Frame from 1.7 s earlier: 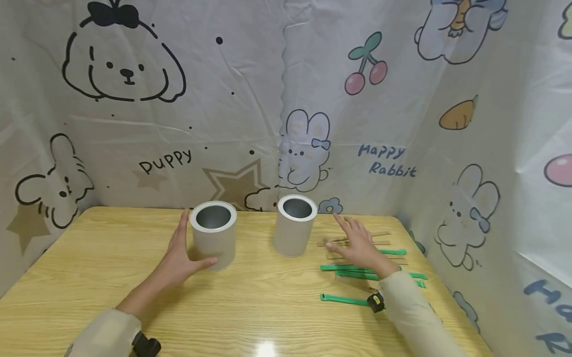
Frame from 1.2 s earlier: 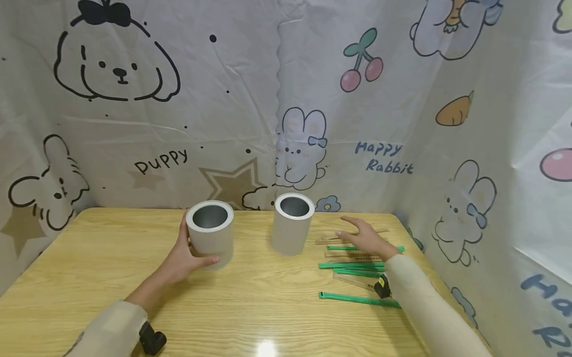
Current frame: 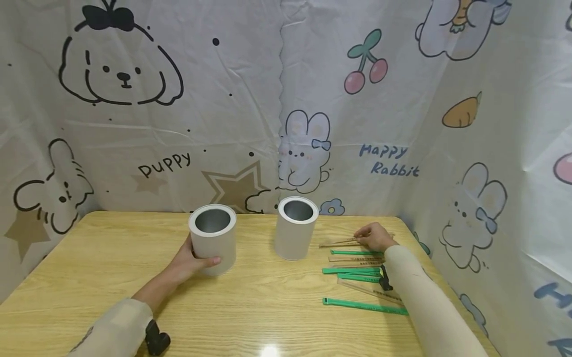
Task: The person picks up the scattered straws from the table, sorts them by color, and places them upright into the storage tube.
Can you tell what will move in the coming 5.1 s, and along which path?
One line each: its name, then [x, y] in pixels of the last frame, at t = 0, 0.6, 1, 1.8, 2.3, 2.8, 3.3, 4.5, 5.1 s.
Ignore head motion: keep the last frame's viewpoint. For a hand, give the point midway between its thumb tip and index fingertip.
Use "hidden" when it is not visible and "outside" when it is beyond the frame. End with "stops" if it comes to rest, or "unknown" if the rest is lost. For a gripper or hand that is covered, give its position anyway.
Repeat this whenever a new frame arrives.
brown paper-wrapped straw: [358, 240] [357, 239] [357, 232] [335, 161] [250, 172] [198, 214] stops
brown paper-wrapped straw: [352, 245] [352, 245] [352, 245] [352, 245] [352, 245] [352, 245] [352, 245] [354, 176] [275, 159]
right hand: [354, 237] [353, 237] [355, 232] [331, 163] [253, 174] [275, 188] [338, 214] [346, 174] [276, 161]

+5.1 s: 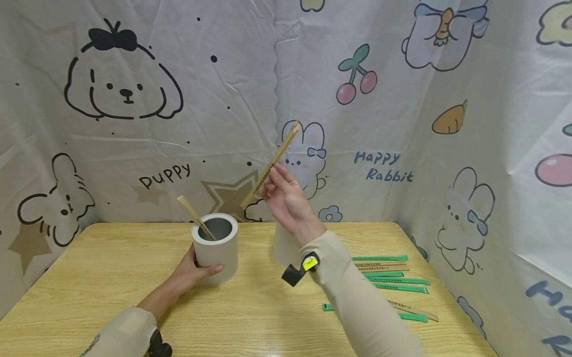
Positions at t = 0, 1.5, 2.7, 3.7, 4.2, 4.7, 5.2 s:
brown paper-wrapped straw: [271, 166] [197, 234] stops
green paper-wrapped straw: [372, 258] [372, 258] [365, 255] [325, 165] [251, 178] [216, 215] [216, 215]
right hand: [272, 168] [327, 217] [356, 254] [320, 168] [254, 178] [243, 200] [292, 202]

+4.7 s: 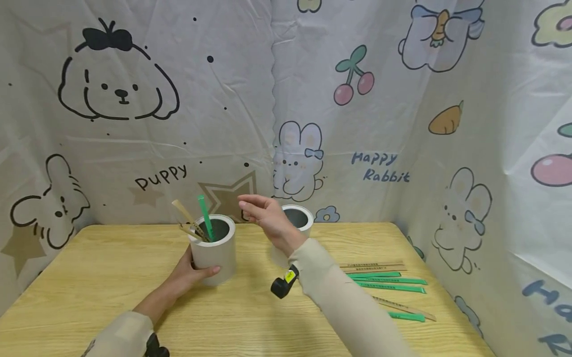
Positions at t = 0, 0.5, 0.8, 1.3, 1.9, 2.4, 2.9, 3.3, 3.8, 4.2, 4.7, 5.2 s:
brown paper-wrapped straw: [367, 266] [367, 266] [367, 266] [367, 266] [362, 266] [363, 265] [360, 251] [354, 204] [289, 175] [248, 191] [238, 201] [238, 202]
right hand: [241, 201] [290, 202] [311, 214] [342, 245] [350, 261] [352, 261] [351, 247] [350, 197] [295, 168] [257, 183] [245, 195] [232, 206]

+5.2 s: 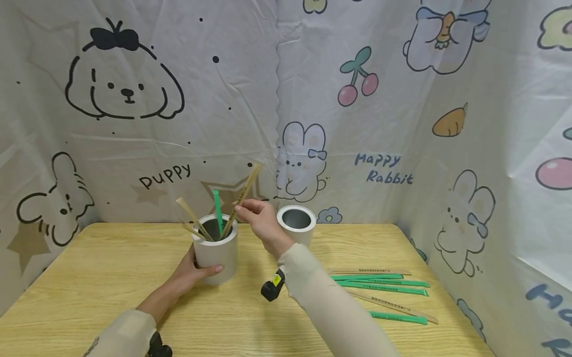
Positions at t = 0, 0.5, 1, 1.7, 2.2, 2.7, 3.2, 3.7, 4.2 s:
green paper-wrapped straw: [219, 214] [219, 214] [219, 214] [213, 215] [243, 189] [313, 202] [360, 260] [362, 279] [362, 279]
brown paper-wrapped straw: [241, 201] [233, 202] [199, 230] stops
right hand: [235, 206] [228, 218] [223, 213] [215, 212] [250, 178] [318, 195] [347, 251] [352, 265] [354, 269]

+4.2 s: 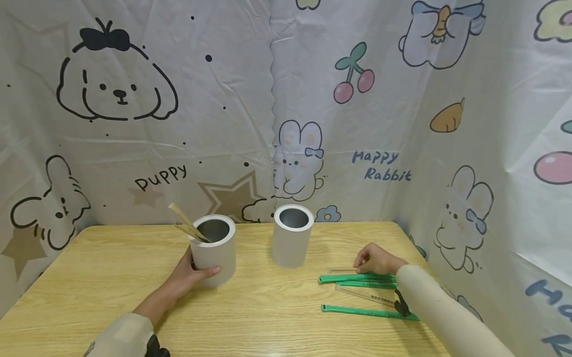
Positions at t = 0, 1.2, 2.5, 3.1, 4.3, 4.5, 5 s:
brown paper-wrapped straw: [363, 270] [230, 197] [205, 214] stops
brown paper-wrapped straw: [380, 299] [380, 299] [378, 300] [375, 266] [230, 201] [200, 231] [200, 231]
right hand: [353, 267] [237, 191] [369, 294] [367, 265] [233, 199] [242, 209] [266, 227]

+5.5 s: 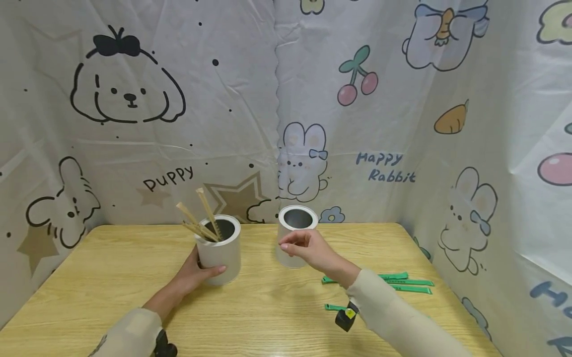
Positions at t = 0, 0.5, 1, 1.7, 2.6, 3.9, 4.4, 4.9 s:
left hand: [217, 250] [218, 250] [211, 250] [200, 258] [212, 275] [267, 260] [274, 247] [286, 240]
right hand: [281, 244] [294, 255] [304, 263] [314, 268] [345, 271] [360, 271] stops

